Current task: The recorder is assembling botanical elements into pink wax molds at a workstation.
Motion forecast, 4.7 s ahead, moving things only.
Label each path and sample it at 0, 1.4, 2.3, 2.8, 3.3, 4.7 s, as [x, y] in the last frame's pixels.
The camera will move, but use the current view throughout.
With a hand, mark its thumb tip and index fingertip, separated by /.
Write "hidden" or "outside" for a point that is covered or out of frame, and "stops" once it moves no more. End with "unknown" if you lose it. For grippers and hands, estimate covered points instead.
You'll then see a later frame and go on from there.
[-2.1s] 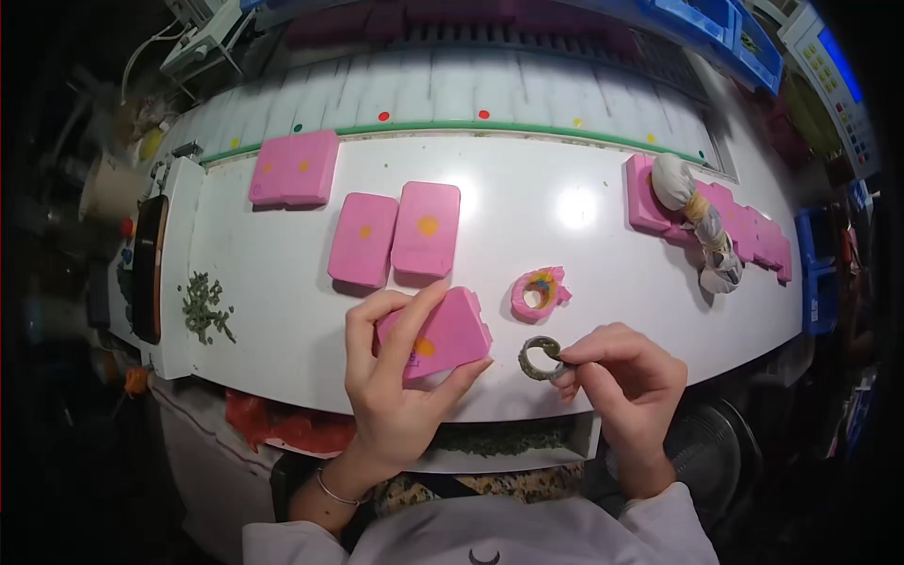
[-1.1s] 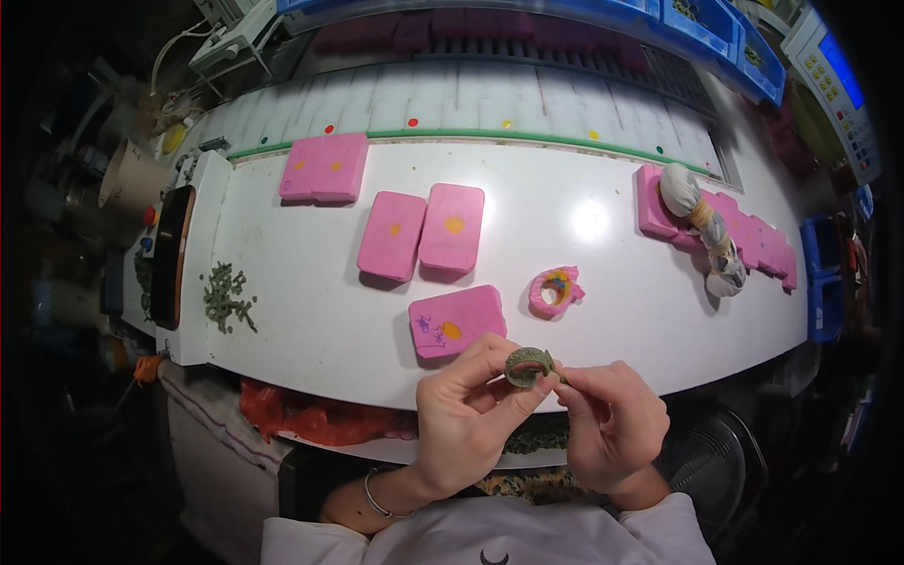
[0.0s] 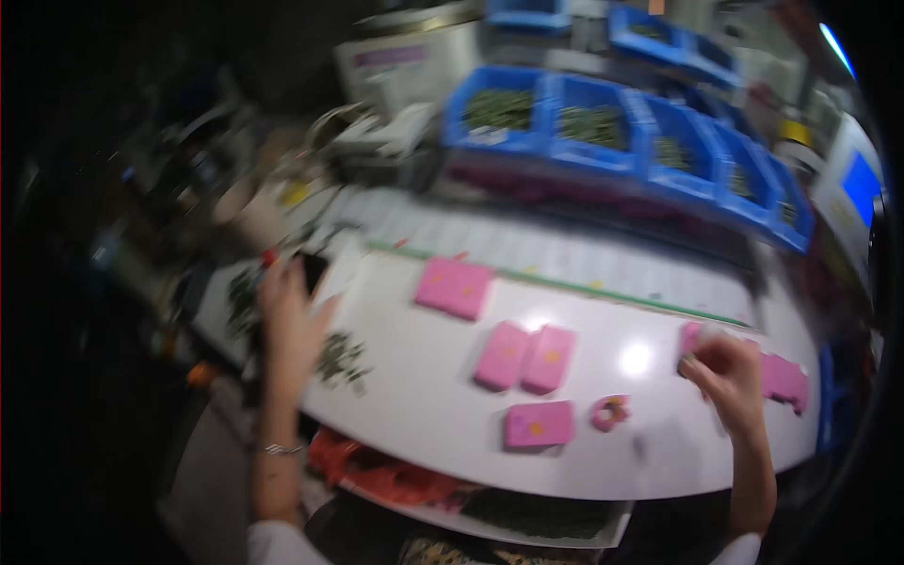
pink mold with purple writing: [538, 424] hidden [442, 383] [504, 360] [523, 355] [515, 343]
white cloth powder pouch: [708, 222] [708, 222] [652, 276] [606, 340] [577, 316] [650, 328]
left hand: [324, 298]/[296, 261] outside/[266, 558] [398, 327]/[467, 348] [481, 314]/[528, 350] [506, 297]/[536, 340] [537, 354]/[514, 314]
right hand: [685, 366]/[689, 363] outside/[306, 564] [641, 332]/[635, 279] [633, 381]/[608, 317] [593, 373]/[581, 296] [666, 368]/[663, 314]

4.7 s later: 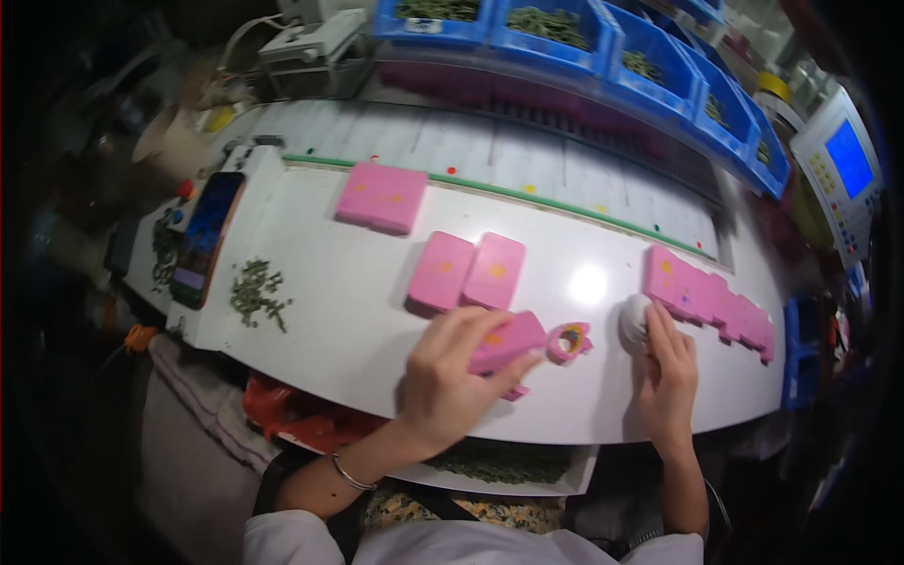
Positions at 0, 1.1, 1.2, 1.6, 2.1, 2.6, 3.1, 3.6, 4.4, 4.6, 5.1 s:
pink mold with purple writing: [506, 343] [434, 325] stops
flexible pink mold insert: [568, 342] [698, 452] [685, 437] [540, 353] [556, 349] [546, 345] stops
white cloth powder pouch: [643, 328] [637, 297] [637, 297] [637, 297] [637, 297] [637, 297] [637, 297] [637, 297] [637, 297] [637, 297] [629, 294]
left hand: [528, 355]/[505, 315] [685, 468]/[701, 439] [677, 451]/[686, 420] [535, 377]/[527, 331] [560, 380]/[543, 377] [547, 400]/[536, 389] [544, 395]/[532, 395] [546, 399]/[534, 364] [547, 410]/[542, 310] [550, 414]/[534, 300] [549, 420]/[540, 296]
right hand: [658, 366]/[655, 312] [697, 452]/[704, 440] [686, 433]/[690, 421] [534, 328]/[531, 324] [561, 328]/[564, 322] [558, 311]/[564, 308] [550, 302]/[555, 307] [549, 305]/[553, 306] [549, 298]/[548, 300] [550, 303]/[549, 305] [646, 334]/[634, 266]

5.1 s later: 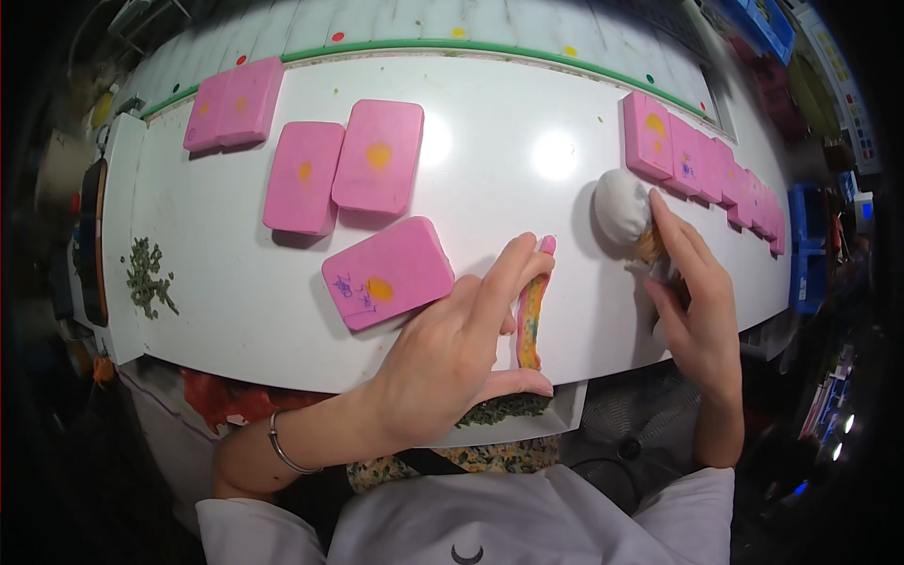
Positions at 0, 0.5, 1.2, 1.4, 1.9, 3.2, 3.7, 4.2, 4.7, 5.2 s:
flexible pink mold insert: [533, 311] [539, 291] [543, 290] [538, 286] [526, 324] [531, 320] [536, 322] [528, 340] [526, 342] [530, 351]
white cloth powder pouch: [644, 237] [579, 352] [584, 359] [578, 351] [599, 337] [622, 333] [623, 293] [594, 321] [589, 327] [591, 363]
left hand: [541, 391]/[532, 235] [539, 391]/[538, 231] [536, 387]/[539, 237] [533, 385]/[529, 235] [536, 386]/[528, 233] [547, 377]/[536, 200] [546, 385]/[544, 204] [549, 383]/[535, 190] [546, 381]/[537, 194] [547, 386]/[550, 211]
right hand: [659, 287]/[651, 203] [595, 381]/[561, 346] [578, 383]/[545, 361] [585, 373]/[556, 348] [602, 364]/[574, 332] [625, 371]/[610, 278] [645, 310]/[631, 238] [604, 333]/[563, 275] [604, 340]/[575, 286] [617, 363]/[576, 309]

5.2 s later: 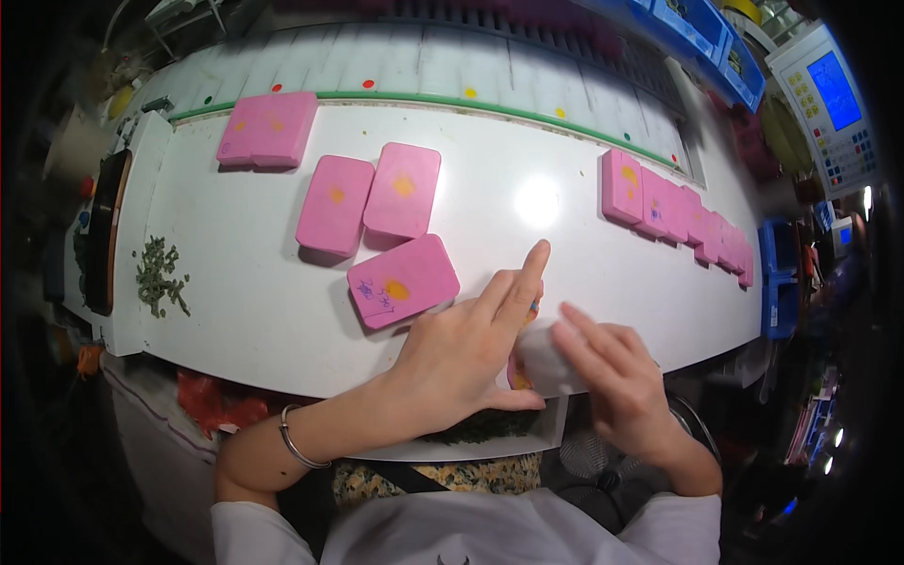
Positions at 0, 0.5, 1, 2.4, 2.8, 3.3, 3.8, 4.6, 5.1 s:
pink mold with purple writing: [404, 281] [404, 281] [415, 279] [456, 356] [465, 358] [470, 359] [454, 351] [452, 353] [454, 358]
flexible pink mold insert: [518, 364] [528, 327] [511, 321] [463, 323] [480, 331] [486, 329] [459, 324] [471, 327] [465, 330]
white cloth powder pouch: [573, 363] [638, 323] stops
left hand: [532, 399]/[538, 246] [518, 367]/[538, 285] [424, 315]/[385, 237] [416, 274]/[470, 276] [462, 317]/[462, 263] [465, 325]/[483, 279] [415, 292]/[467, 299] [414, 295]/[450, 253] [435, 320]/[447, 262]
right hand: [594, 379]/[558, 328] [543, 373]/[568, 314] [525, 340]/[542, 311] [485, 309]/[496, 290] [504, 309]/[521, 266] [480, 315]/[490, 279] [470, 327]/[502, 290] [480, 329]/[501, 315] [471, 330]/[473, 286]

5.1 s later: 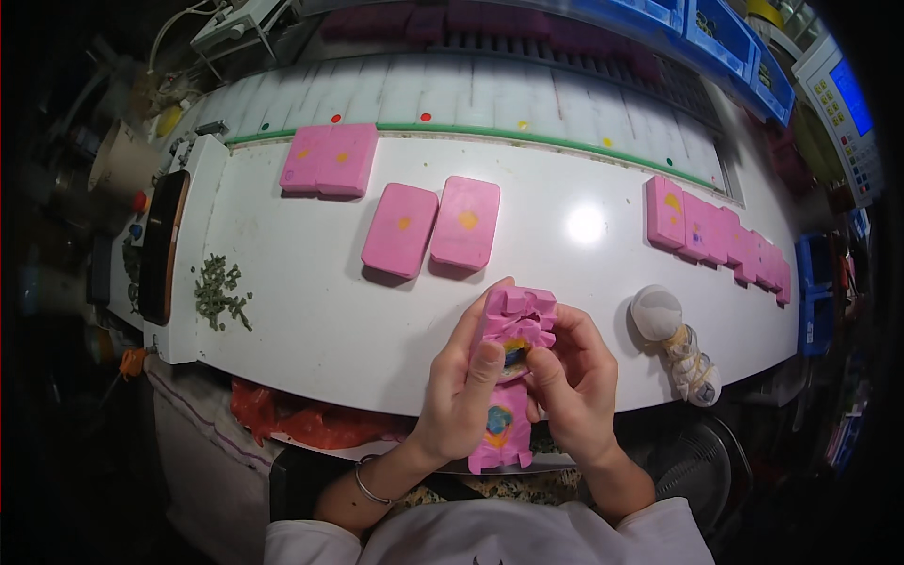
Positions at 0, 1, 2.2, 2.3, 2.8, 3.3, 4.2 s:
pink mold with purple writing: [510, 377] [526, 381] [529, 385] [532, 385] [535, 385] [531, 398] [543, 373]
left hand: [495, 343]/[504, 289] [509, 323]/[534, 294] [530, 368]/[536, 320] [534, 371]/[539, 322] [532, 375]/[536, 333] [533, 368]/[539, 300] [546, 416]/[538, 350]
right hand: [525, 352]/[527, 310] [498, 370]/[518, 314] [552, 319]/[543, 302] [550, 319]/[544, 297] [531, 349]/[535, 304] [549, 357]/[563, 298] [544, 387]/[555, 327]

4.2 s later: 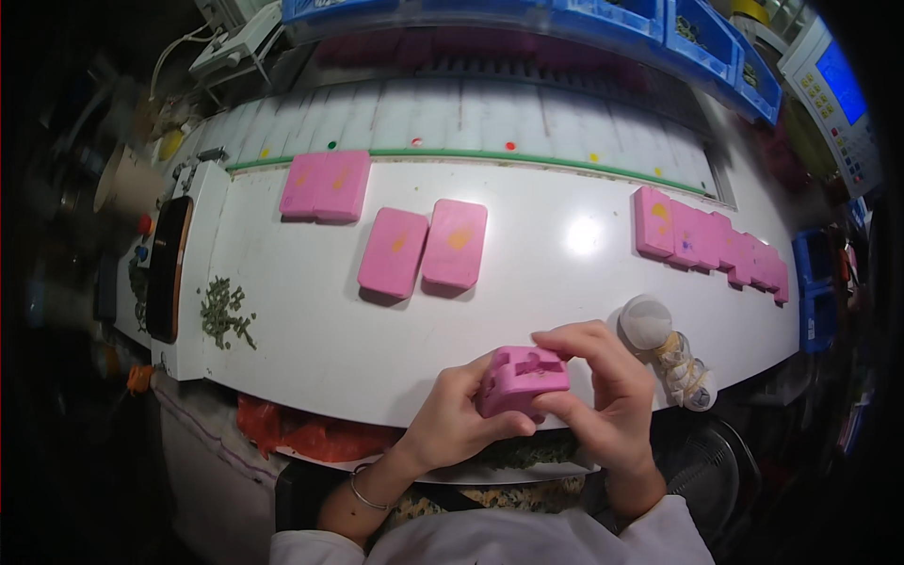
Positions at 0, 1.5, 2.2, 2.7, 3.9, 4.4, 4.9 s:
pink mold with purple writing: [524, 381] [300, 291] [247, 96] [215, 101] hidden hidden hidden
pink mold with large yellow spot: [455, 244] [455, 244] [455, 244] [483, 290] [523, 366] [517, 361] [515, 365]
left hand: [538, 425]/[531, 362] [311, 281]/[369, 283] [256, 98]/[241, 104] [495, 301]/[478, 263] [511, 368]/[509, 299] [495, 351]/[505, 297] [502, 361]/[507, 317]
right hand: [535, 397]/[543, 339] [490, 296]/[492, 250] [483, 306]/[502, 214] [472, 342]/[517, 225] [541, 385]/[516, 396] [537, 386]/[507, 395] [536, 392]/[509, 401]

